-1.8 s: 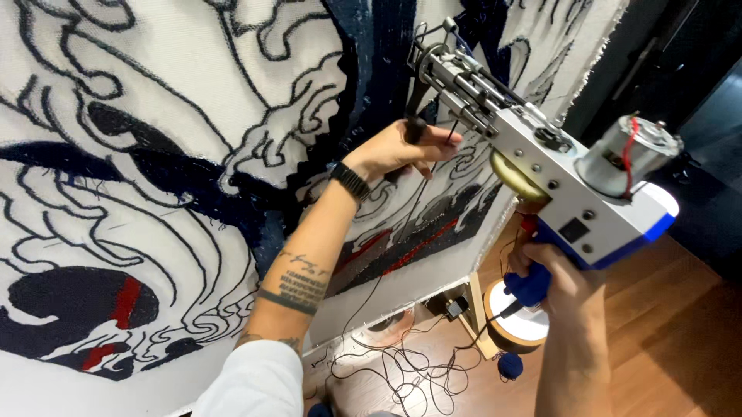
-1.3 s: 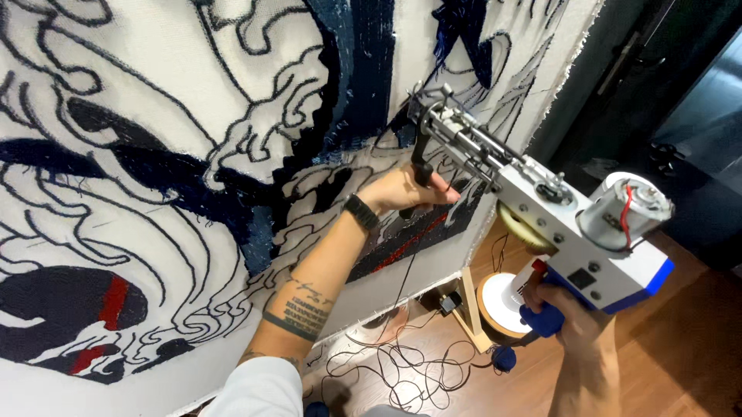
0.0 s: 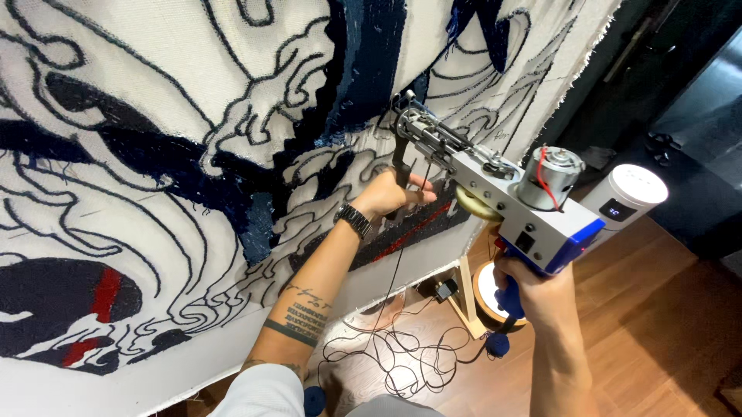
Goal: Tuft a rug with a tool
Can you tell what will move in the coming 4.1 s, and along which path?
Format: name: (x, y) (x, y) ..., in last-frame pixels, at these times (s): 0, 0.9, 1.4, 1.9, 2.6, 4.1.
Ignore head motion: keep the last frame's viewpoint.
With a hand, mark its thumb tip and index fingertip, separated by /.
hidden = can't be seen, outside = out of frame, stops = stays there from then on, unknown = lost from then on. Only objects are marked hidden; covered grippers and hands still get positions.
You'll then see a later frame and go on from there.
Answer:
silver and blue tufting gun: (499, 195) (472, 193) (475, 180) (476, 171) (486, 151) (588, 190)
left hand: (432, 201)/(427, 193) (370, 143)/(358, 162) (372, 134)/(361, 150) (366, 122)/(357, 139) (373, 95)/(361, 116) (485, 174)/(483, 167)
right hand: (496, 254)/(497, 255) (465, 253)/(464, 232) (462, 246)/(459, 252) (461, 238)/(459, 255) (465, 230)/(467, 238) (576, 266)/(581, 253)

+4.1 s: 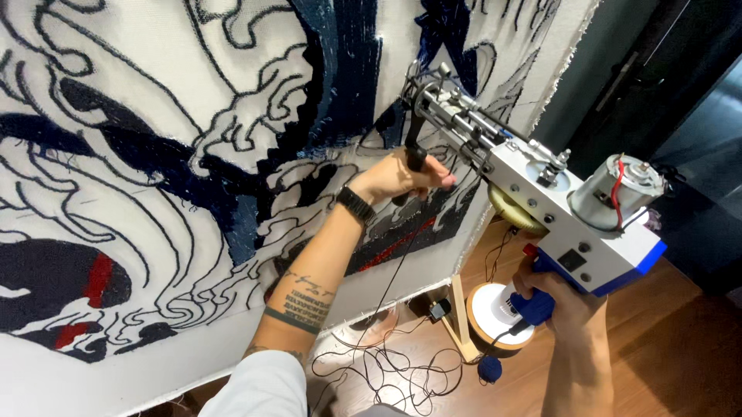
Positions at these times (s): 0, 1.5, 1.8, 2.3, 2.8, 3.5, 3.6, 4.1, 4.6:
silver and blue tufting gun: (538, 199) (490, 207) (490, 209) (461, 200) (448, 192) (449, 182) (451, 179) (453, 172) (463, 155)
left hand: (449, 183)/(450, 177) (420, 210)/(417, 208) (421, 208)/(418, 207) (406, 188)/(396, 184) (362, 158)/(351, 169) (360, 143)/(348, 160) (361, 139)/(348, 157) (363, 127)/(349, 141) (366, 108)/(352, 125)
right hand: (524, 269)/(528, 256) (485, 271)/(481, 244) (483, 276)/(482, 244) (454, 253)/(450, 240) (431, 243)/(430, 236) (433, 240)/(431, 234) (435, 238)/(432, 232) (436, 234)/(433, 233) (441, 221)/(435, 229)

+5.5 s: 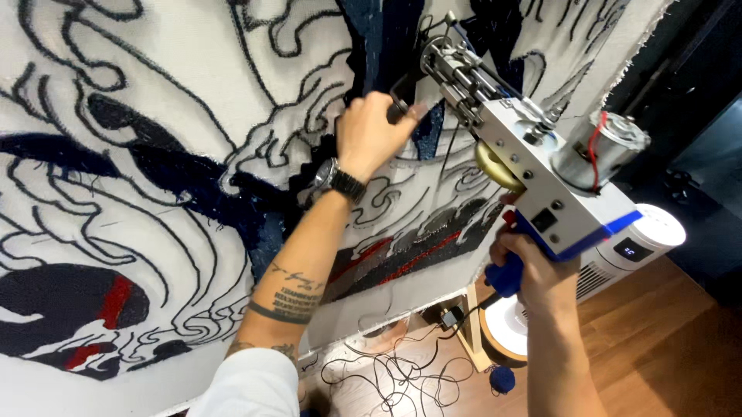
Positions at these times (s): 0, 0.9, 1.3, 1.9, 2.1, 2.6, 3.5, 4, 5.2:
silver and blue tufting gun: (527, 162) (567, 246) (546, 236) (519, 228) (505, 231) (476, 214) (476, 218) (484, 207) (499, 183)
left hand: (420, 117)/(402, 130) (472, 227)/(468, 228) (456, 229)/(450, 229) (451, 221)/(450, 219) (426, 208)/(420, 208) (373, 163)/(363, 172) (364, 168)/(363, 174) (371, 157)/(370, 160) (378, 126)/(373, 134)
right hand: (502, 229)/(503, 219) (563, 324)/(553, 290) (543, 311)/(542, 283) (525, 300)/(524, 274) (498, 294)/(502, 291) (457, 262)/(462, 275) (457, 278)/(458, 274) (464, 270)/(459, 282) (481, 252)/(478, 269)

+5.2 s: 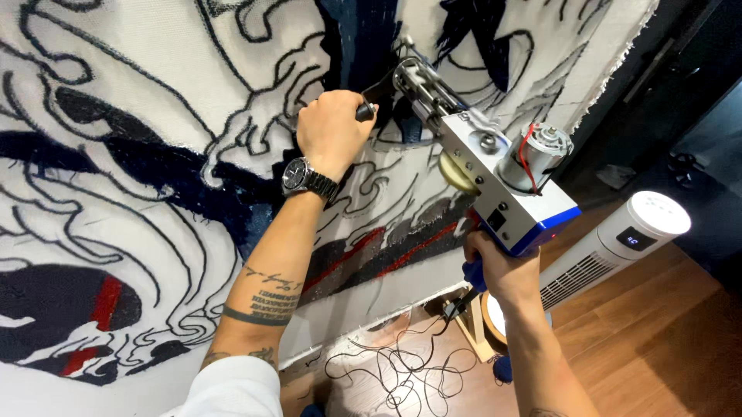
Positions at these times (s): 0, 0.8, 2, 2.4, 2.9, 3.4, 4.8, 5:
silver and blue tufting gun: (487, 167) (504, 144) (596, 248) (604, 263) (593, 269) (582, 265) (485, 225) (453, 238)
left hand: (365, 115)/(360, 123) (382, 79)/(365, 103) (491, 232)/(509, 222) (497, 258)/(502, 252) (496, 272)/(494, 269) (481, 245)/(481, 235) (381, 177)/(366, 194) (366, 172)/(357, 185)
right hand: (470, 237)/(466, 254) (487, 222)/(480, 221) (584, 314)/(588, 302) (624, 326)/(606, 303) (614, 335)/(595, 325) (586, 329)/(584, 313) (486, 276)/(497, 283) (475, 310)/(471, 263)

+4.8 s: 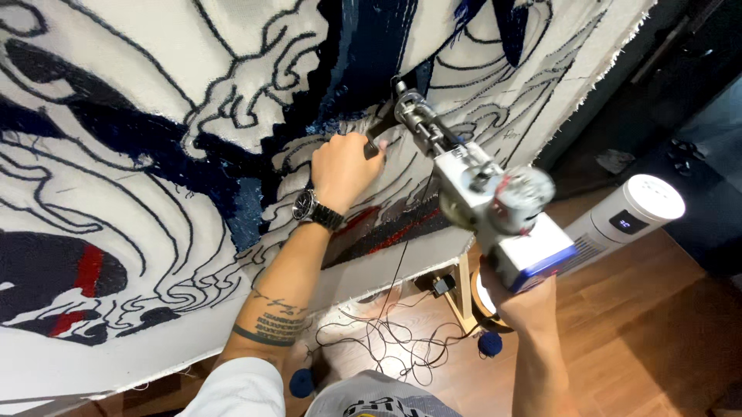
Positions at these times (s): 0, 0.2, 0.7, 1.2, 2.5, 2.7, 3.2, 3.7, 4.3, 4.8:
silver and blue tufting gun: (485, 203) (451, 215) (474, 189) (473, 182) (480, 181) (481, 183) (471, 186) (474, 173) (493, 167) (495, 160)
left hand: (379, 148)/(363, 166) (364, 142)/(353, 156) (361, 130)/(352, 144) (358, 126)/(354, 135) (361, 119)/(356, 131) (370, 117)/(359, 133) (379, 124)/(361, 144) (380, 116)/(364, 141) (380, 110)/(362, 132) (379, 100)/(363, 123)
right hand: (482, 255)/(492, 262) (468, 288)/(468, 241) (454, 250)/(455, 237) (458, 248)/(456, 248) (461, 240)/(460, 235) (463, 241)/(461, 233) (463, 241)/(481, 239) (469, 235)/(492, 220) (478, 238)/(475, 219) (478, 231)/(476, 219)

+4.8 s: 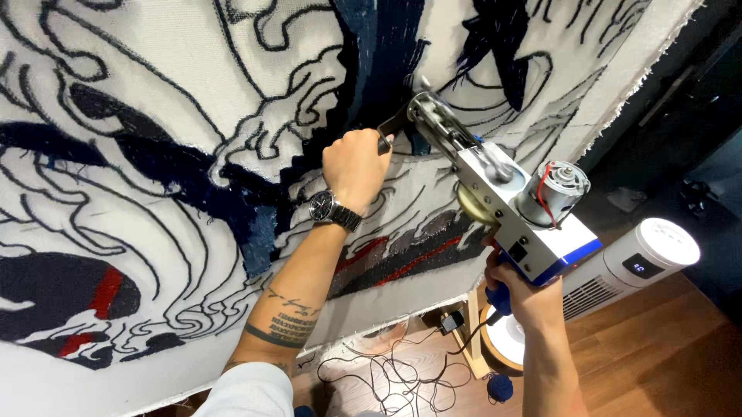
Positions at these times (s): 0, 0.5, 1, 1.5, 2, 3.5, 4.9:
silver and blue tufting gun: (502, 197) (508, 195) (509, 189) (520, 179) (528, 153) (610, 219) (607, 277)
left hand: (392, 138)/(376, 158) (393, 132)/(379, 153) (392, 128)/(377, 150) (399, 117)/(382, 133) (400, 93)/(383, 112) (454, 62)/(459, 52) (480, 260)/(487, 233)
right hand: (486, 267)/(484, 254) (492, 263)/(489, 254) (503, 255)/(500, 243) (500, 246)/(498, 231) (503, 235)/(503, 218) (604, 301)/(584, 271) (629, 361)/(604, 322)

